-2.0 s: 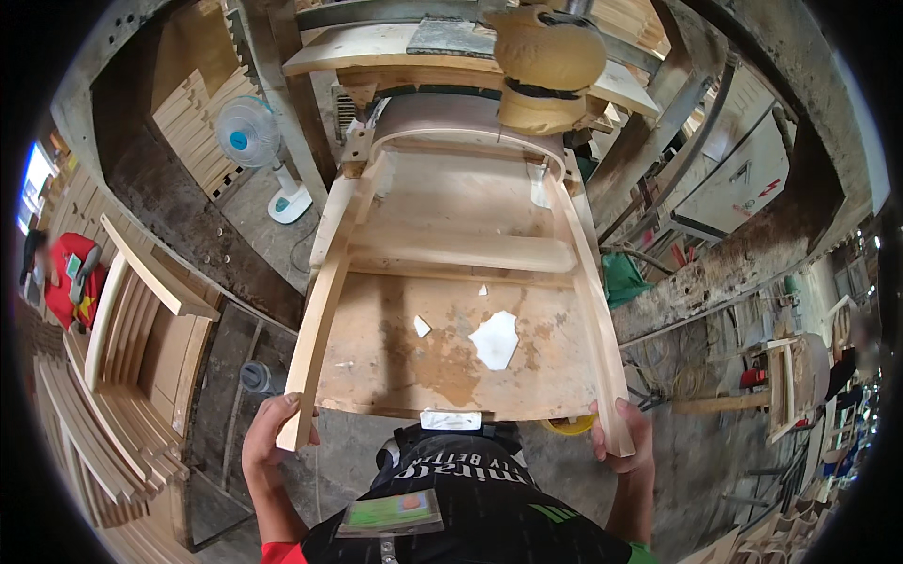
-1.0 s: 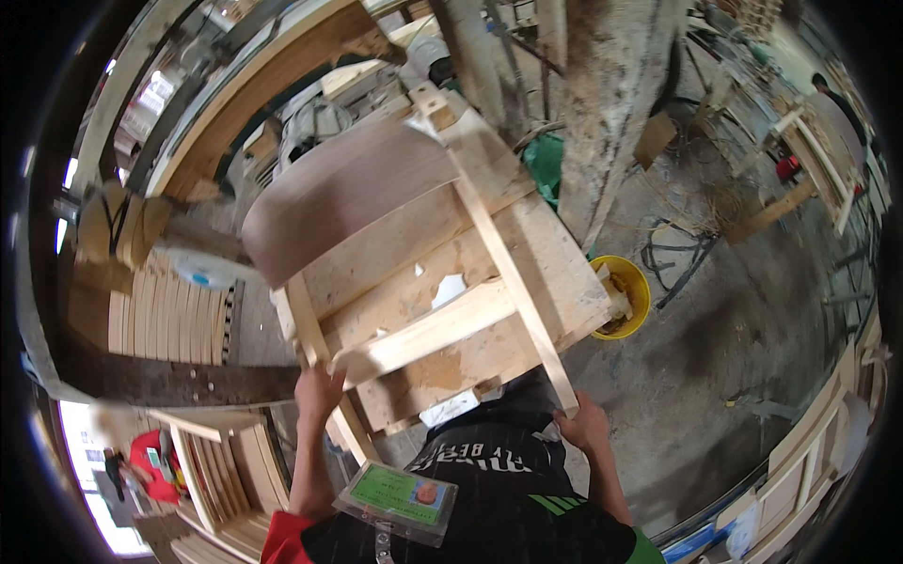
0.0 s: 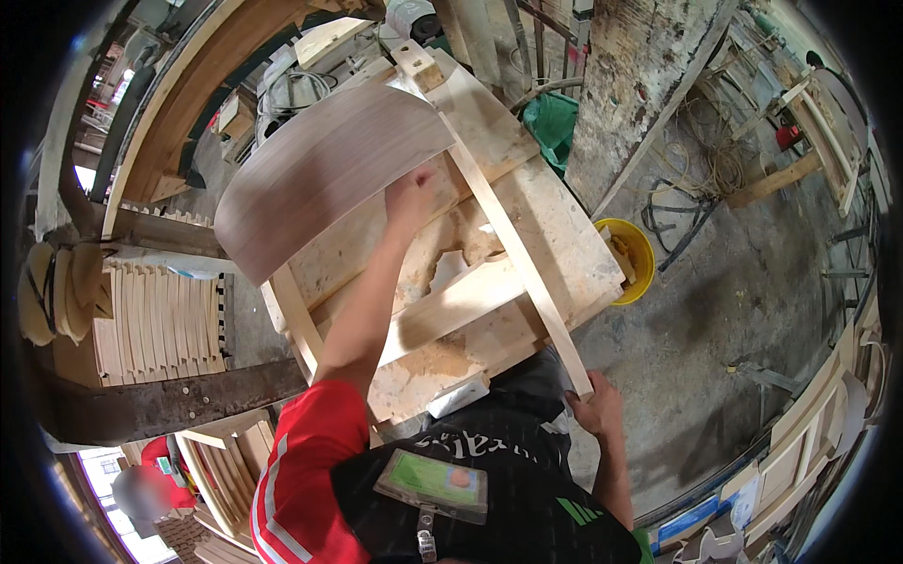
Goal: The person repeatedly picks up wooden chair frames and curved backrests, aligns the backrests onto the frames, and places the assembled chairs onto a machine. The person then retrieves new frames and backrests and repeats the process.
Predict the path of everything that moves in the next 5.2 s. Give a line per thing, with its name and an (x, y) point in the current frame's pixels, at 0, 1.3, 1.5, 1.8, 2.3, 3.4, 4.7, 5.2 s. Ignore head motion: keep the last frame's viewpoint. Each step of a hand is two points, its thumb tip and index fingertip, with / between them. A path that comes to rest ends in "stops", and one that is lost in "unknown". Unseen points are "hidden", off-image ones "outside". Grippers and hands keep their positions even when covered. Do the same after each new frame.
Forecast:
wooden chair frame with curved backrest: (449, 307) (439, 315) (439, 312) (441, 314) (444, 309) (419, 326) (775, 466) hidden
small white foam scrap: (426, 176) hidden hidden hidden (481, 200) (377, 318) hidden hidden
left hand: (435, 179)/(433, 176) (413, 150)/(411, 149) (412, 148)/(409, 147) (411, 146)/(408, 145) (474, 196)/(473, 196) (319, 335)/(302, 340) (800, 480)/(822, 409) (836, 385)/(837, 353)
right hand: (570, 396)/(582, 378) (567, 397)/(578, 384) (566, 398)/(578, 384) (567, 399)/(578, 381) (566, 399)/(575, 381) (547, 348)/(562, 324) (739, 487)/(739, 479) (768, 522)/(764, 514)

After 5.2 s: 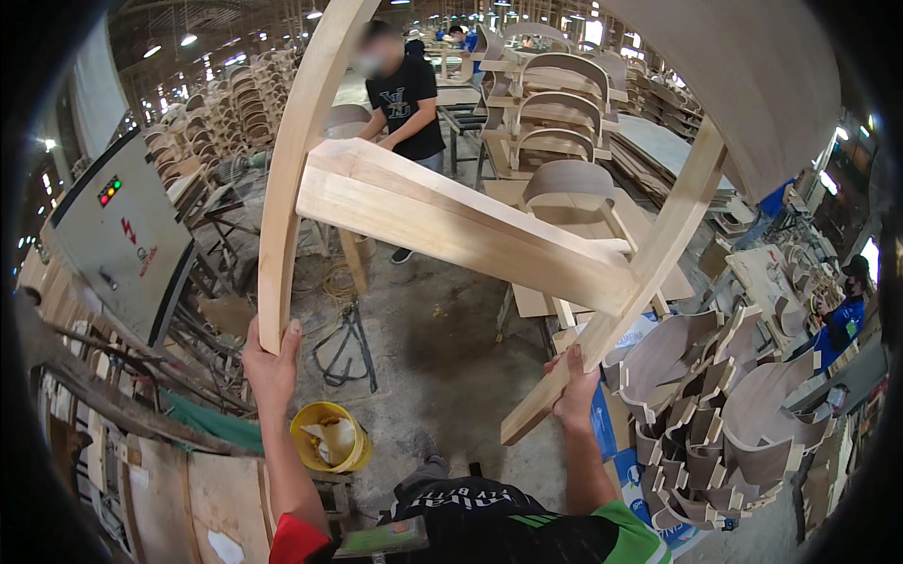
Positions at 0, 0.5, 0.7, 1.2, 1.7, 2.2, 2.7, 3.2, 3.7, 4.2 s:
wooden chair frame with curved backrest: (463, 233) (486, 166) (476, 185) (400, 203) (336, 177) (327, 160) (332, 158) (336, 166) stops
left hand: (297, 328)/(281, 321) (337, 229)/(322, 213) (354, 248)/(342, 242) (336, 297)/(330, 304) (292, 237)/(287, 244) (288, 200)/(285, 208) (295, 194)/(288, 198) (344, 286)/(338, 299) (390, 425)/(401, 437) (467, 527)/(477, 525)
right hand: (575, 345)/(569, 350) (572, 291)/(567, 298) (568, 277)/(567, 284) (490, 237)/(496, 237) (398, 201)/(406, 202) (374, 175)/(379, 179) (375, 170)/(389, 164) (363, 92)/(349, 98) (356, 107)/(341, 99) (280, 271)/(264, 268)

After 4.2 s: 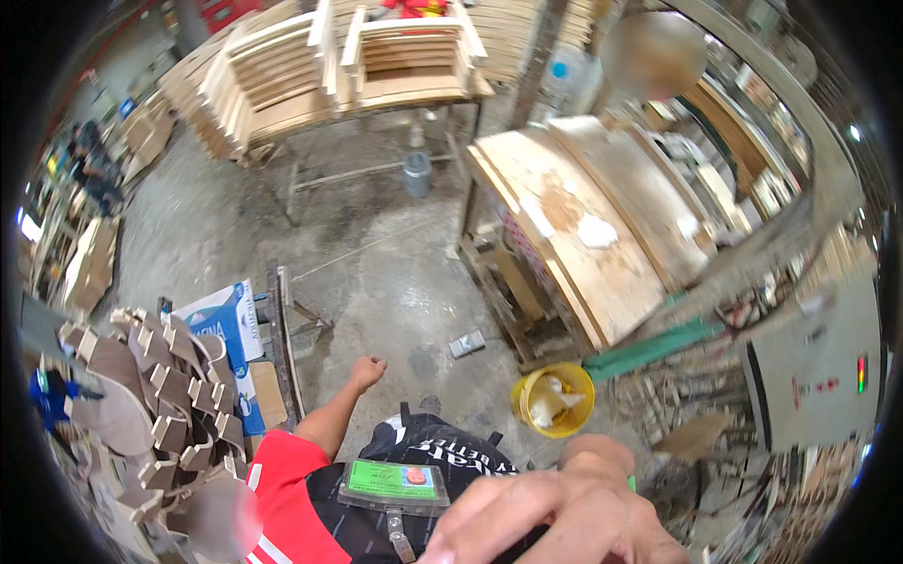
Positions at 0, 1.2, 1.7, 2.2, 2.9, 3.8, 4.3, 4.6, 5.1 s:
H-shaped wooden chair frame: hidden (400, 18) (391, 25) (400, 59) (451, 220) (546, 225) stops
curved brown wooden backrest: hidden hidden hidden hidden hidden hidden (106, 411) (106, 411) (60, 370)
left hand: (391, 361)/(384, 362) (356, 70)/(343, 68) (343, 77)/(334, 78) (332, 104)/(329, 106) (348, 216)/(346, 213) (469, 180)/(473, 163) (573, 246)/(591, 235) (548, 360)/(564, 370) (515, 378)/(520, 385)
right hand: outside (478, 56)/(491, 51) (474, 75)/(484, 74) (471, 101)/(475, 100) (509, 306)/(526, 310) (513, 328)/(522, 348) (375, 440)/(373, 463) (101, 370)/(94, 354) (40, 310)/(39, 322)

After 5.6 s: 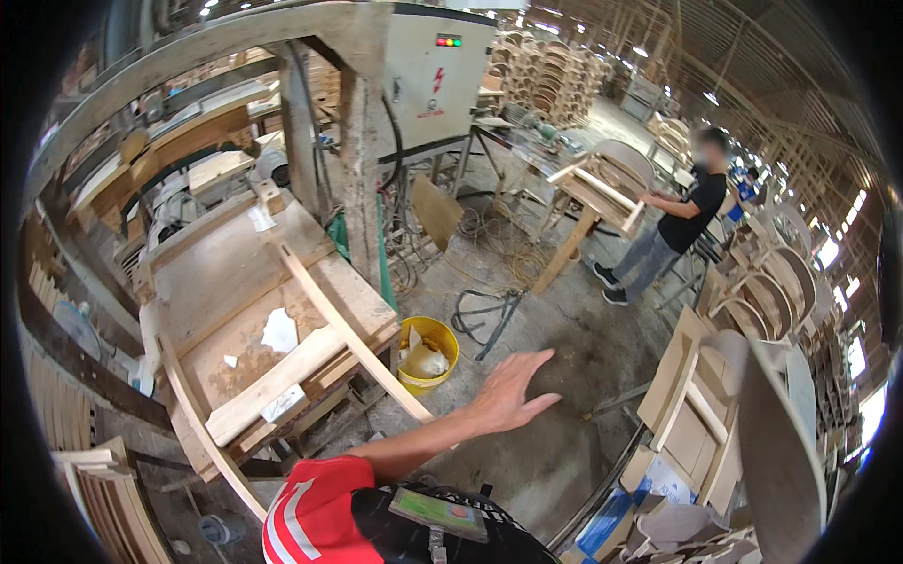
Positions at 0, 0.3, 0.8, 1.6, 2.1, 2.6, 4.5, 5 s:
curved brown wooden backrest: (708, 501) (649, 391) (549, 357) (360, 246) (199, 255) (207, 270) (244, 241) (210, 273)
left hand: (550, 396)/(545, 349) (569, 386)/(567, 338) (503, 325)/(478, 335) (284, 352)/(231, 301) (144, 338)/(125, 313) (153, 330)/(133, 316) (146, 337)/(129, 318) (150, 341)/(132, 320)

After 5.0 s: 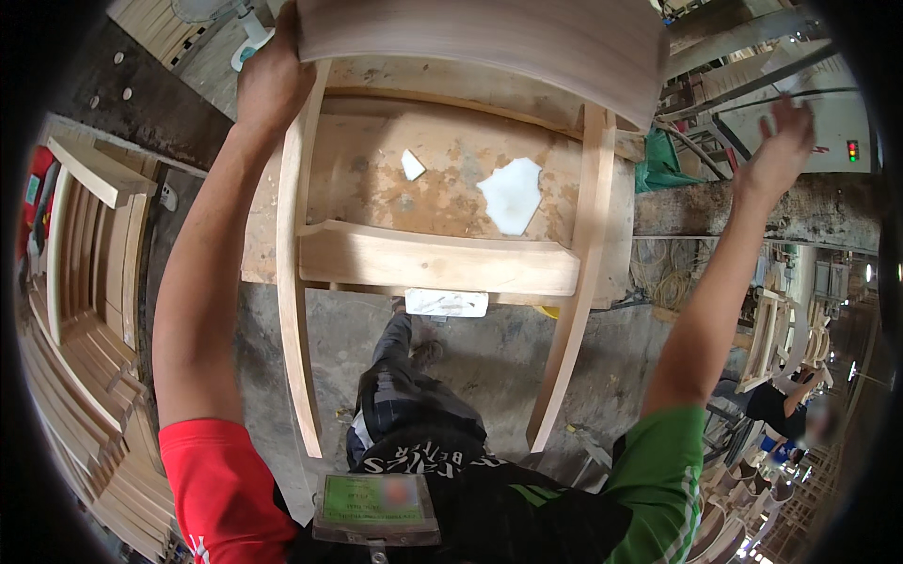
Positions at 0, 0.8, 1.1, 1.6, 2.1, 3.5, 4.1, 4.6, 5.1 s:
H-shaped wooden chair frame: (437, 261) (437, 261) (437, 261) (437, 261) (437, 261) (482, 57) stops
curved brown wooden backrest: (487, 31) (448, 30) (462, 16) (479, 18) (499, 16) outside outside outside outside
left hand: (299, 49)/(288, 3) (314, 49)/(296, 2) (302, 62)/(289, 17) outside (280, 324)/(273, 312) (305, 201)/(314, 217) (308, 206)/(319, 223) stops
right hand: (752, 89)/(763, 76) outside outside outside (591, 293)/(615, 269) (591, 250)/(583, 254) stops

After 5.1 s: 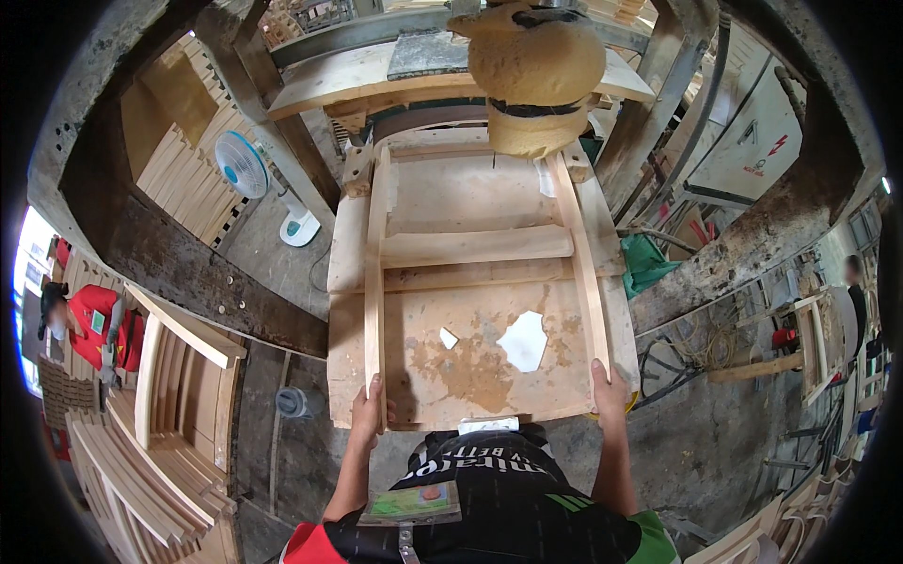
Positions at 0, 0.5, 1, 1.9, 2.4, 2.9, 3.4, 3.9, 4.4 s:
H-shaped wooden chair frame: (476, 247) (478, 244) (479, 242) (477, 245) (483, 245) (485, 243) (482, 246) (475, 250) (478, 271)
curved brown wooden backrest: (444, 120) (441, 126) (445, 129) (462, 143) (497, 131) (499, 127) (498, 131) (488, 132) (491, 139)
left hand: (377, 376)/(385, 388) (374, 376)/(384, 389) (374, 374)/(384, 387) (374, 375)/(383, 389) (354, 364)/(384, 392) (350, 372)/(378, 394) (356, 369)/(385, 392) (341, 370)/(373, 391) (326, 391)/(357, 414)
right hand: (596, 361)/(594, 369) (598, 361)/(596, 367) (600, 361)/(597, 368) (598, 362)/(590, 370) (600, 365)/(585, 370) (600, 365)/(589, 372) (601, 362)/(586, 369) (597, 373)/(580, 378) (601, 404)/(583, 406)

